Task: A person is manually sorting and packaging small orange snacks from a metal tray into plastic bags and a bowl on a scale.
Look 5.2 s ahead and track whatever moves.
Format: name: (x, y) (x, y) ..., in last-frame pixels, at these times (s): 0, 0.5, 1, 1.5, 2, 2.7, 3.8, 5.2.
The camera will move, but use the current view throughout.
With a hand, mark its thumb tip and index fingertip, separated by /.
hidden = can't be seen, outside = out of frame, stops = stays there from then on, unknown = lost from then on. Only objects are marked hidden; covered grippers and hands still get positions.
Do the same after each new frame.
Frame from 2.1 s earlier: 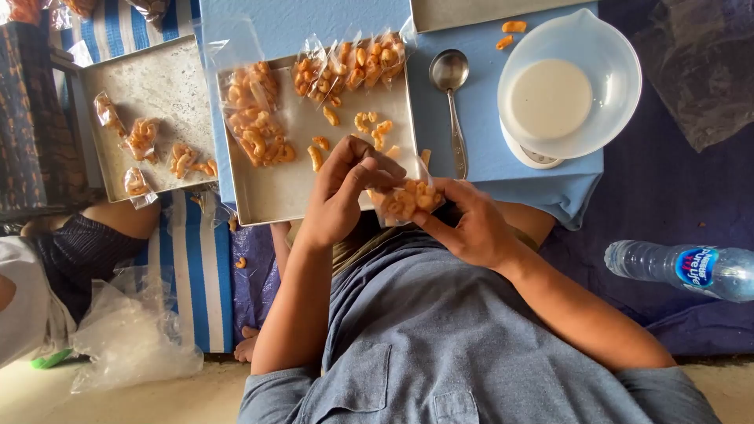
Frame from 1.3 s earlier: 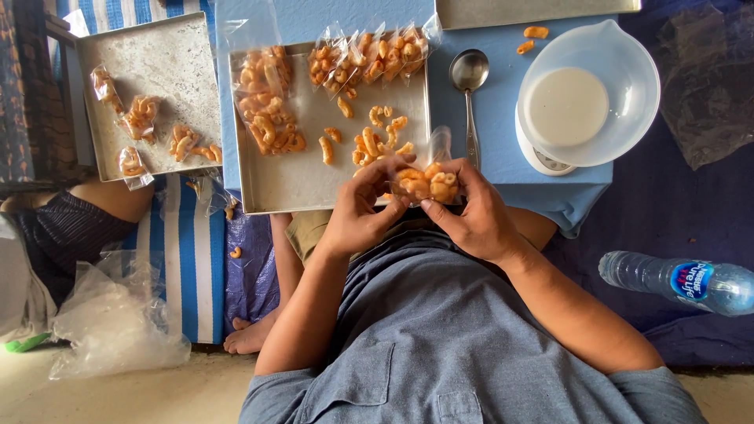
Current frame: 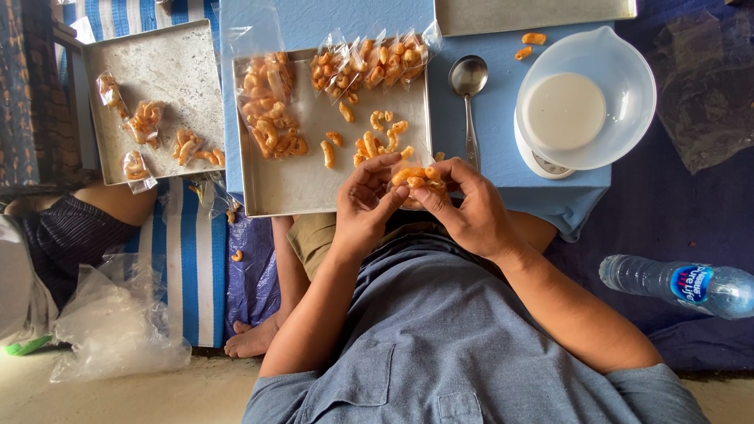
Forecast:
small clear bag of orange snacks: (418, 184) (419, 183) (414, 187) (420, 194) (419, 201) (423, 183) (528, 136) (621, 77)
left hand: (411, 188)/(399, 153) (419, 186)/(411, 168) (403, 175)/(401, 193) (428, 196)/(414, 185) (408, 183)/(405, 185) (427, 208)/(402, 153) (411, 198)/(404, 176) (512, 364)/(516, 298)
right hand: (416, 192)/(426, 182) (418, 185)/(422, 177) (409, 182)/(417, 178) (421, 169)/(432, 181) (417, 172)/(422, 184) (444, 152)/(436, 149) (578, 117)/(584, 113) (465, 413)/(449, 327)

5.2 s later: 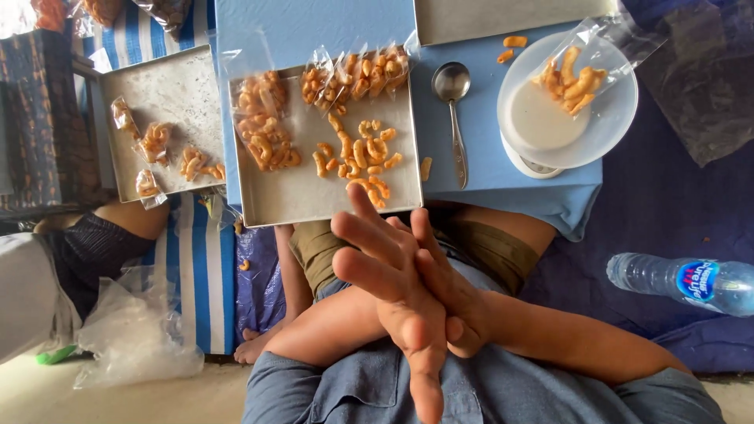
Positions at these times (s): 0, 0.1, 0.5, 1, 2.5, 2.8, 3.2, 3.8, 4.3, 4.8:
left hand: (488, 369)/(484, 303) (452, 365)/(467, 297) (305, 263)/(351, 277) (141, 268)/(204, 261) (265, 166)/(227, 156) (285, 174)/(274, 168) (286, 177)/(278, 168) (268, 154)/(262, 159) (251, 175)/(249, 174) (182, 171)/(168, 170)
right hand: (436, 420)/(398, 335) (447, 371)/(411, 303) (588, 89)/(620, 34) (628, 51)/(633, 43) (433, 157)/(430, 143) (418, 178)/(414, 164) (408, 196)/(401, 186) (409, 196)/(401, 192) (405, 197)/(397, 196) (397, 206)/(388, 207)

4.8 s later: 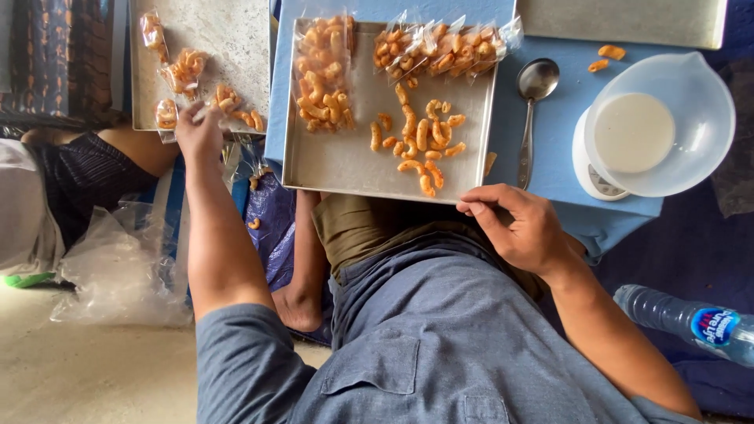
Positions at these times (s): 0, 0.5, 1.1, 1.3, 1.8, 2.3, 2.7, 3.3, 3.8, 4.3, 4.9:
small clear bag of orange snacks: (187, 67) (187, 67) (194, 64) (193, 37) (490, 193) (563, 218) (567, 229) hidden hidden hidden (553, 239)
left hand: (215, 110)/(198, 105) (213, 93)/(193, 72) (190, 68)/(178, 49) (186, 34)/(177, 27) (463, 193)/(465, 190) (563, 207)/(565, 214) (554, 200)/(556, 200) (491, 232)/(483, 217) (485, 216)/(486, 202) (472, 223)/(497, 205) (496, 239)/(491, 208)
right hand: (472, 201)/(462, 199) (477, 199)/(471, 191) (493, 201)/(489, 194) (491, 206)/(485, 198) (529, 230)/(574, 164) (574, 218)/(582, 214) (680, 164)/(688, 162) (517, 228)/(525, 214) (483, 224)/(494, 209) (483, 231)/(499, 220) (579, 234)/(582, 232)

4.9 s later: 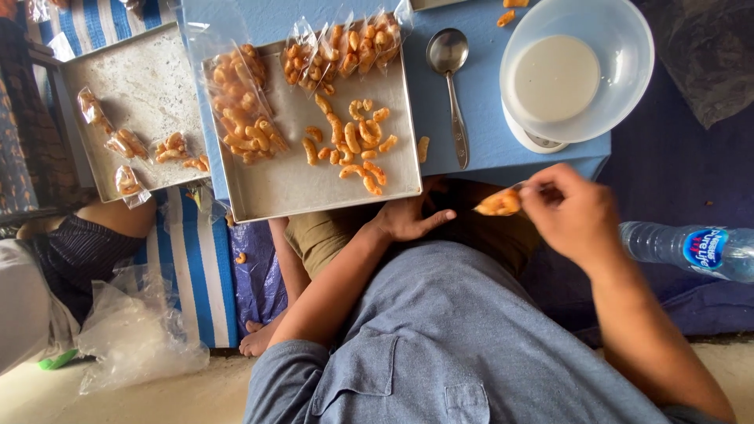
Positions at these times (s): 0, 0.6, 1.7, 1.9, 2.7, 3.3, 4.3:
small clear bag of orange snacks: (502, 203) (593, 31) (585, 30) stops
left hand: (452, 215)/(446, 184) (439, 204)/(430, 209) (315, 201)/(313, 183) (286, 171)/(270, 156) (340, 230)/(328, 196) (283, 253)/(276, 249) (294, 261)/(286, 266)
right hand: (526, 191)/(530, 187) (642, 8)/outside (466, 218)/(466, 204) stops

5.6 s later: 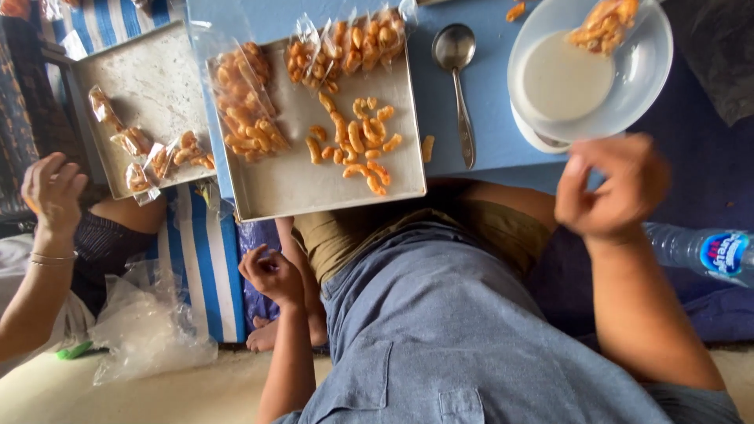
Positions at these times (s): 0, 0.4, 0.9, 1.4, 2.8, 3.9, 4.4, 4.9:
small clear bag of orange snacks: (606, 24) (596, 35) (461, 113) (392, 170) (389, 190) (602, 26) stops
left hand: (267, 255)/(266, 247) (290, 239)/(289, 247) (377, 193)/(349, 161) (392, 183)/(382, 162) (370, 178)/(372, 189) (384, 196)/(374, 184) (392, 195)/(381, 184) (396, 198)/(387, 184)
right hand: (578, 156)/(580, 150) (621, 25)/(629, 12) (484, 113)/(493, 102) (391, 178)/(410, 119) (391, 162)/(393, 168) (726, 55)/(749, 25) outside/(748, 74) outside

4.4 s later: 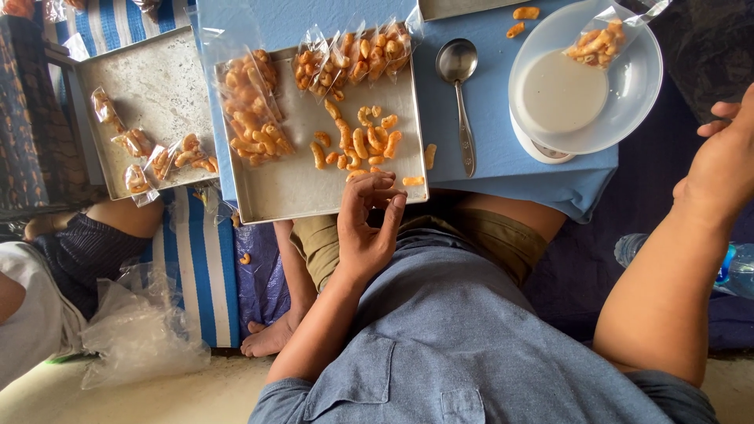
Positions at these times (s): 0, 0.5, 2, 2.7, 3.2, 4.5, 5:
left hand: (399, 198)/(389, 187) (403, 201)/(395, 187) (413, 212)/(407, 205) (417, 215)/(411, 207) stops
right hand: outside/(735, 92) outside/(745, 87) (751, 102)/(737, 94) (727, 101)/(732, 77) (719, 99)/(722, 80) (659, 23)/outside (647, 18)/(648, 12)

